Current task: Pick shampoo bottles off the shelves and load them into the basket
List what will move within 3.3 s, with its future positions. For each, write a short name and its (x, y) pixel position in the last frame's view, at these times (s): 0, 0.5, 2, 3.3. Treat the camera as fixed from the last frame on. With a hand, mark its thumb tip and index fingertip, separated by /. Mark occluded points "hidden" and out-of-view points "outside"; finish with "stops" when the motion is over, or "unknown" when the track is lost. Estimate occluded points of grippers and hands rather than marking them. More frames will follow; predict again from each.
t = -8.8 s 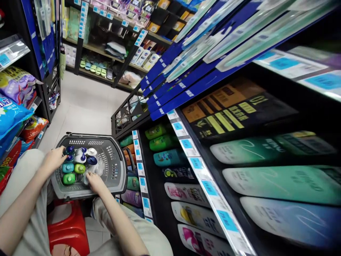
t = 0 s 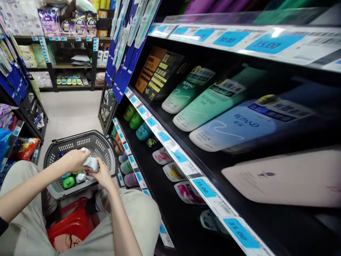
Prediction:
light blue pump shampoo bottle: (90, 162) (87, 172) (82, 178) (90, 171)
left hand: (87, 169)/(88, 158) (94, 167)/(91, 161) (86, 181)/(85, 177) (93, 176)/(93, 171)
right hand: (87, 173)/(92, 161) (110, 172)/(113, 168) (104, 179)/(105, 174) (109, 179)/(108, 176)

